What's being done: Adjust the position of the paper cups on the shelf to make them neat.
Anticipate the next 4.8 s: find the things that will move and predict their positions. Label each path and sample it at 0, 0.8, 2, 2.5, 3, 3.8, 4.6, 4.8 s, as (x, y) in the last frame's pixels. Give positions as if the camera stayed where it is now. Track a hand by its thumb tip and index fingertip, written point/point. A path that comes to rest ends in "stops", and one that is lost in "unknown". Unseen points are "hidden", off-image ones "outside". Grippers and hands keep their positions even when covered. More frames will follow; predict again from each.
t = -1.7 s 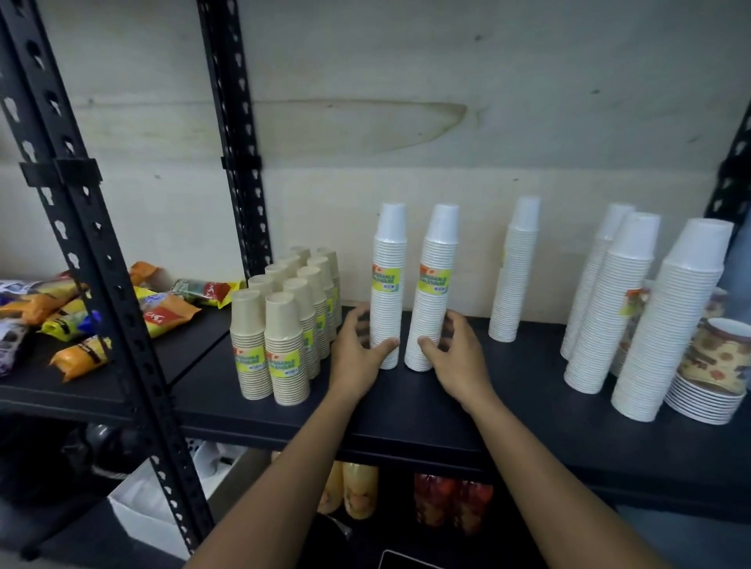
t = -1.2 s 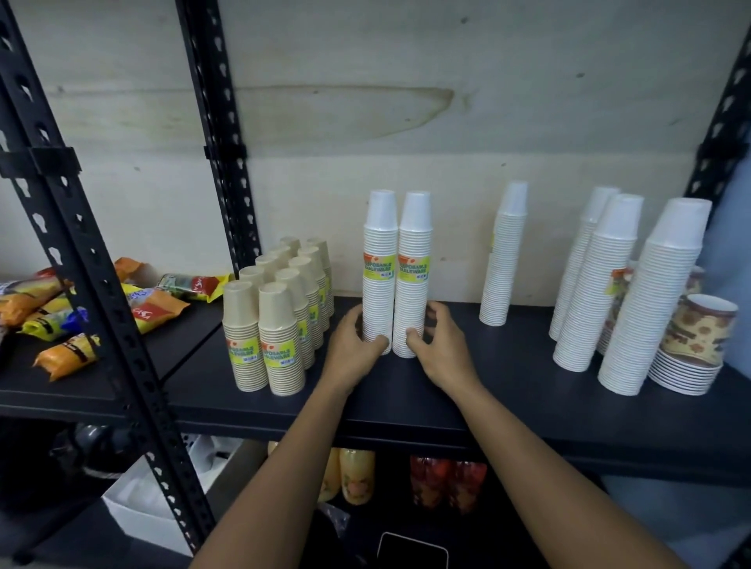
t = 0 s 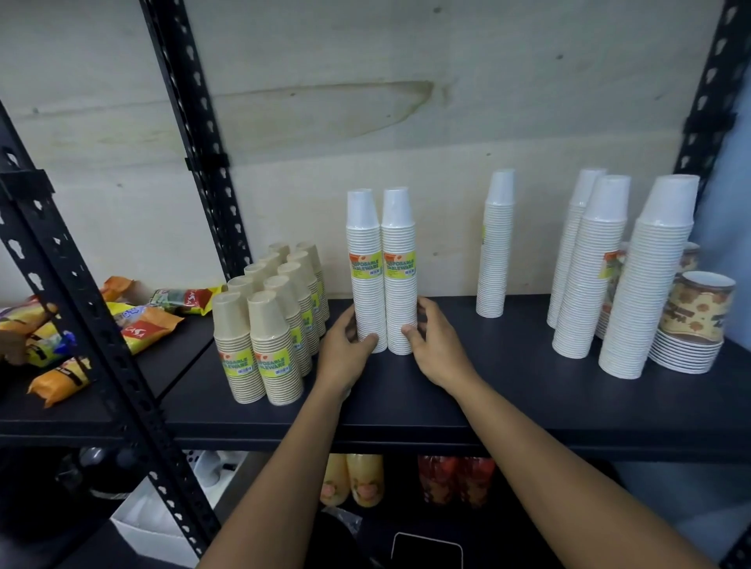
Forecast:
tall stack of white cups: (590, 267) (590, 267) (590, 267) (581, 268) (521, 245) (377, 295) (367, 291) (366, 290)
tall stack of white cups: (647, 278) (647, 278) (647, 278) (636, 277) (606, 245) (419, 294) (412, 292) (413, 291)
left hand: (376, 338)/(361, 302) (381, 341)/(368, 305) (600, 316)/(568, 286) (606, 318)/(565, 290) (542, 301)/(506, 271) (389, 345)/(370, 306) (383, 356)/(355, 324) (384, 359)/(356, 322)
right hand: (405, 324)/(413, 297) (410, 328)/(418, 297) (683, 313)/(705, 282) (629, 340)/(644, 307) (578, 316)/(605, 284) (411, 357)/(433, 325) (403, 362)/(422, 329) (401, 362)/(421, 327)

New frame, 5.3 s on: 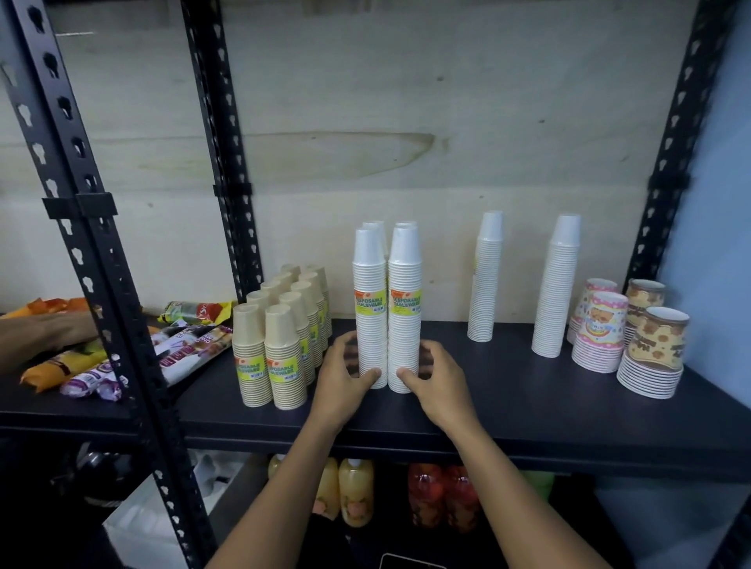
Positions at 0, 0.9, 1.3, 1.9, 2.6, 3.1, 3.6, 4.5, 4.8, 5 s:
tall stack of white cups: (485, 277) (485, 277) (485, 277) (485, 277) (485, 277) (486, 272) (501, 290) (354, 321) (365, 320) (363, 319)
tall stack of white cups: (556, 285) (556, 285) (556, 285) (556, 285) (556, 285) (560, 280) (581, 280) (414, 326) stops
left hand: (380, 370)/(360, 333) (379, 373)/(367, 336) (381, 375)/(365, 332) (420, 289)/(413, 266) (502, 285)/(469, 257) (500, 299)/(473, 285) (519, 321)/(494, 299) (378, 348)/(344, 332) (388, 353)/(350, 335) (376, 376)/(349, 343)
right hand: (399, 370)/(415, 344) (401, 366)/(417, 341) (399, 369)/(417, 342) (480, 327)/(496, 307) (560, 273)/(596, 245) (543, 286)/(572, 268) (562, 285)/(593, 256) (405, 329)/(427, 299) (403, 343)/(425, 309) (385, 380)/(426, 339)

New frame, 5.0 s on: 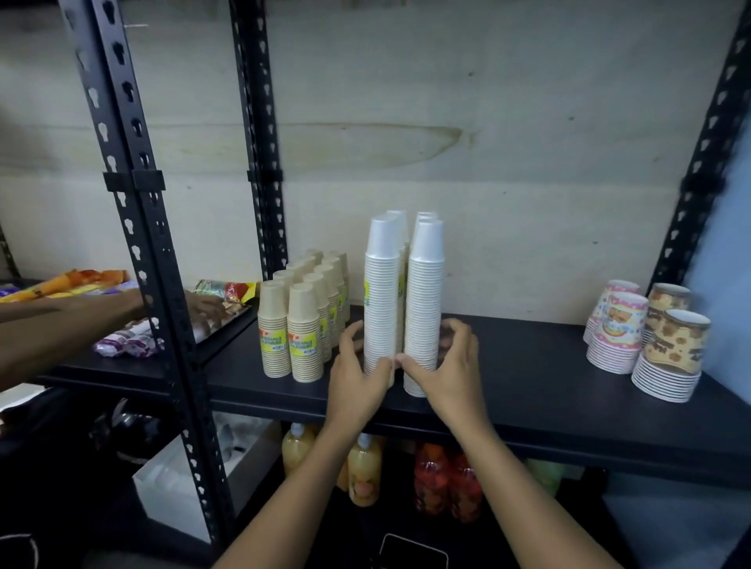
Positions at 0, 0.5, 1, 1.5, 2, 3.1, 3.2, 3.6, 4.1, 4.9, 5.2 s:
left hand: (389, 356)/(365, 324) (393, 366)/(366, 329) (386, 372)/(363, 333) (394, 372)/(373, 338) (394, 371)/(374, 335) (429, 344)/(405, 300) (456, 338)/(437, 295) (558, 334)/(547, 294) (617, 319)/(604, 286) (642, 278)/(639, 280) (636, 288)/(635, 284)
right hand: (397, 359)/(439, 325) (413, 370)/(441, 340) (416, 375)/(437, 342) (411, 373)/(433, 342) (409, 372)/(431, 343) (456, 366)/(481, 336) (480, 362)/(502, 335) (608, 346)/(633, 326) (713, 344)/(738, 324) (623, 301)/(638, 278) (622, 306)/(638, 287)

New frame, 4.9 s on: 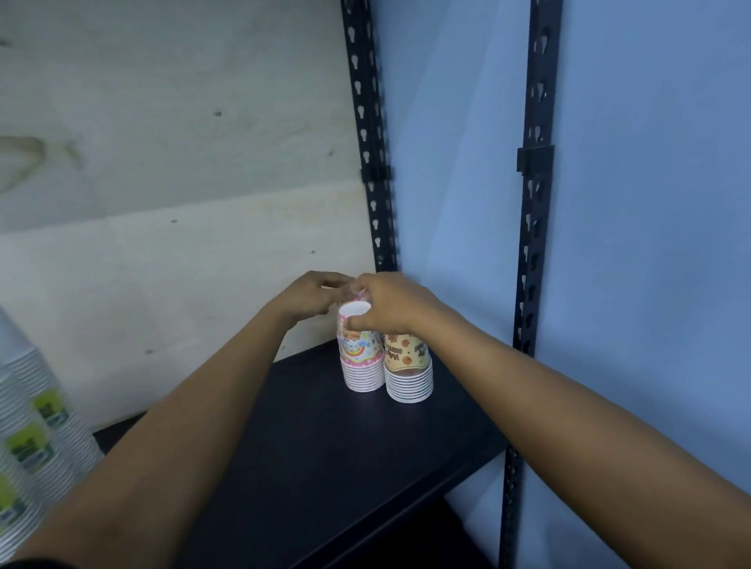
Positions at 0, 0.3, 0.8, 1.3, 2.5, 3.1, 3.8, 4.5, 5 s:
stack of pink bear-print cups: (350, 307) (348, 305) (281, 303) (232, 438) (240, 477) (239, 479) (241, 496) stops
stack of pink bear-print cups: (360, 346) (358, 344) (344, 311) (316, 405) (313, 442) (310, 447) (311, 455) stops
left hand: (358, 284)/(358, 284) (358, 294)/(357, 288) (281, 263)/(252, 242) (215, 392)/(173, 354) (257, 564)/(207, 481) (264, 559)/(187, 474) (319, 360)/(272, 297) (412, 277)/(384, 262) (405, 292)/(385, 282)
right hand: (345, 321)/(354, 286) (348, 324)/(358, 295) (332, 294)/(336, 264) (312, 377)/(302, 333) (322, 515)/(322, 434) (314, 532)/(320, 422) (395, 372)/(395, 315) (423, 350)/(433, 306) (413, 361)/(419, 316)

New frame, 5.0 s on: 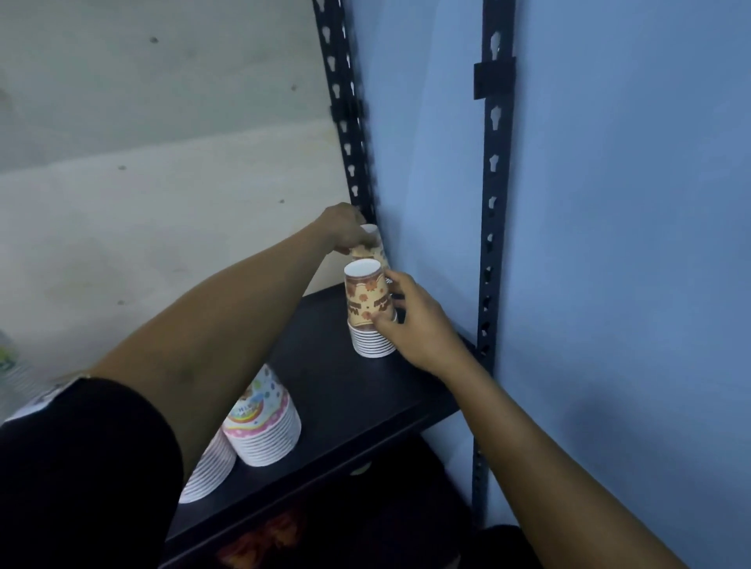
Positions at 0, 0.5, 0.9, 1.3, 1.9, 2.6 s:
stack of brown patterned cups: (368, 256) (277, 255) (167, 316) (168, 352) (167, 355) (161, 361)
stack of brown patterned cups: (370, 309) (333, 299) (265, 309) (252, 334) (247, 338) (230, 348)
left hand: (378, 243)/(361, 233) (279, 221)/(256, 199) (156, 287)/(135, 253) (159, 342)/(158, 311) (178, 316)/(167, 311) (173, 333)/(172, 313)
right hand: (375, 315)/(385, 269) (334, 305)/(344, 260) (268, 315)/(275, 269) (260, 345)/(249, 298) (258, 305)/(241, 280) (226, 315)/(220, 303)

